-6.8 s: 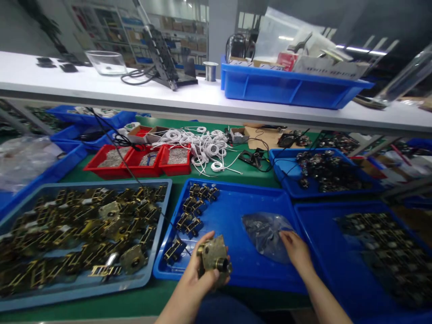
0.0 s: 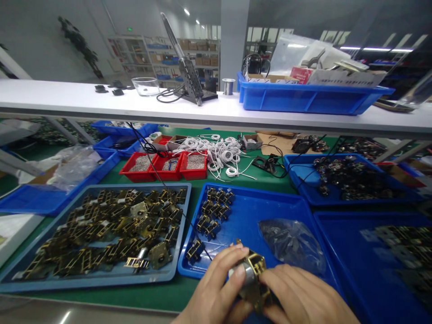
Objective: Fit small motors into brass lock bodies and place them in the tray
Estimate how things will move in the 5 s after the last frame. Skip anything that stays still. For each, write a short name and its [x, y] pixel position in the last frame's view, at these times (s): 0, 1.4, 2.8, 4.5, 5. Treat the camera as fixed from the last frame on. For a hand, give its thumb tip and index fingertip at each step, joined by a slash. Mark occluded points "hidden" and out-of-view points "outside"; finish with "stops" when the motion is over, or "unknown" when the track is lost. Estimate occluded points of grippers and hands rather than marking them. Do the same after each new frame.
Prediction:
brass lock body with motor: [251, 277] [253, 279] [249, 269] [252, 278] [239, 287]
left hand: [247, 296]/[244, 272] [255, 315]/[233, 235] [253, 301]/[242, 246] [263, 314]/[248, 250] [247, 302]/[242, 260]
right hand: [274, 287]/[261, 284] [256, 299]/[252, 253] [270, 251]/[256, 251] [261, 305]/[264, 253] [282, 241]/[284, 241]

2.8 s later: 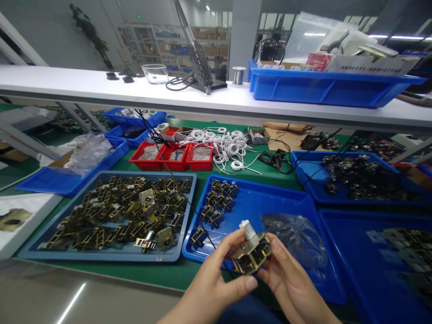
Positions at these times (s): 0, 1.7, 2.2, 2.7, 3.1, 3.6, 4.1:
brass lock body with motor: [251, 253] [254, 262] [240, 269] [247, 287] [234, 262] [238, 255] [238, 255]
left hand: [254, 281]/[245, 232] [262, 294]/[250, 238] [247, 282]/[244, 245] [255, 300]/[246, 248] [243, 280]/[239, 240] [253, 269]/[241, 241] [246, 265]/[237, 238]
right hand: [272, 238]/[258, 237] [261, 286]/[267, 240] [284, 234]/[285, 234] unknown

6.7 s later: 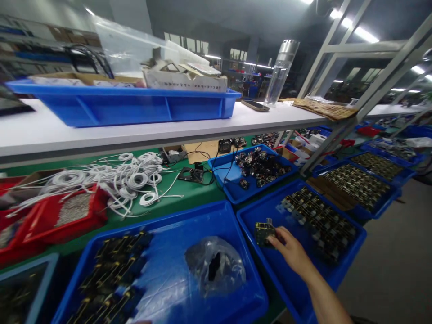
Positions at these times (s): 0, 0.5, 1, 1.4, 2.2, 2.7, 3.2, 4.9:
brass lock body with motor: [265, 234] hidden hidden outside outside outside outside hidden
right hand: [268, 236]/[268, 238] outside unknown

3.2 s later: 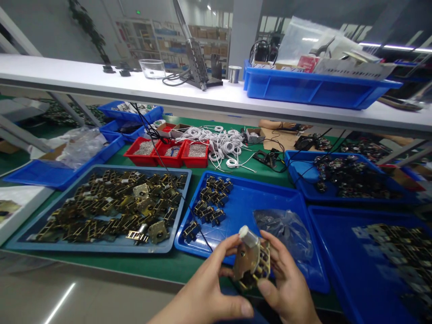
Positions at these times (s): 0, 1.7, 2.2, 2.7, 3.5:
brass lock body with motor: [252, 261] hidden hidden hidden [240, 254]
right hand: [260, 277]/[259, 234] [285, 226]/[287, 230] [278, 227]/[280, 226] [288, 229]/[286, 232] [261, 254]/[256, 258]

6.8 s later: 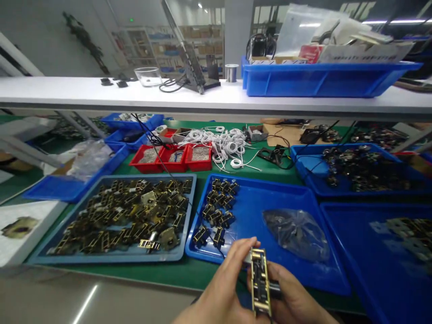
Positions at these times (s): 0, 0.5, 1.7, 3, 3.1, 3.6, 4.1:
brass lock body with motor: [260, 283] [248, 275] [250, 272] [251, 280] [254, 286] [248, 271] [246, 270]
left hand: [272, 322]/[254, 240] [260, 310]/[244, 240] [251, 299]/[247, 240] [257, 309]/[238, 258] [255, 301]/[243, 266] [237, 284]/[244, 276] [239, 295]/[236, 243]
right hand: [264, 263]/[253, 274] [263, 301]/[250, 241] [255, 307]/[255, 245] [257, 298]/[256, 258] [260, 295]/[254, 267] [264, 288]/[253, 269] [262, 282]/[249, 273]

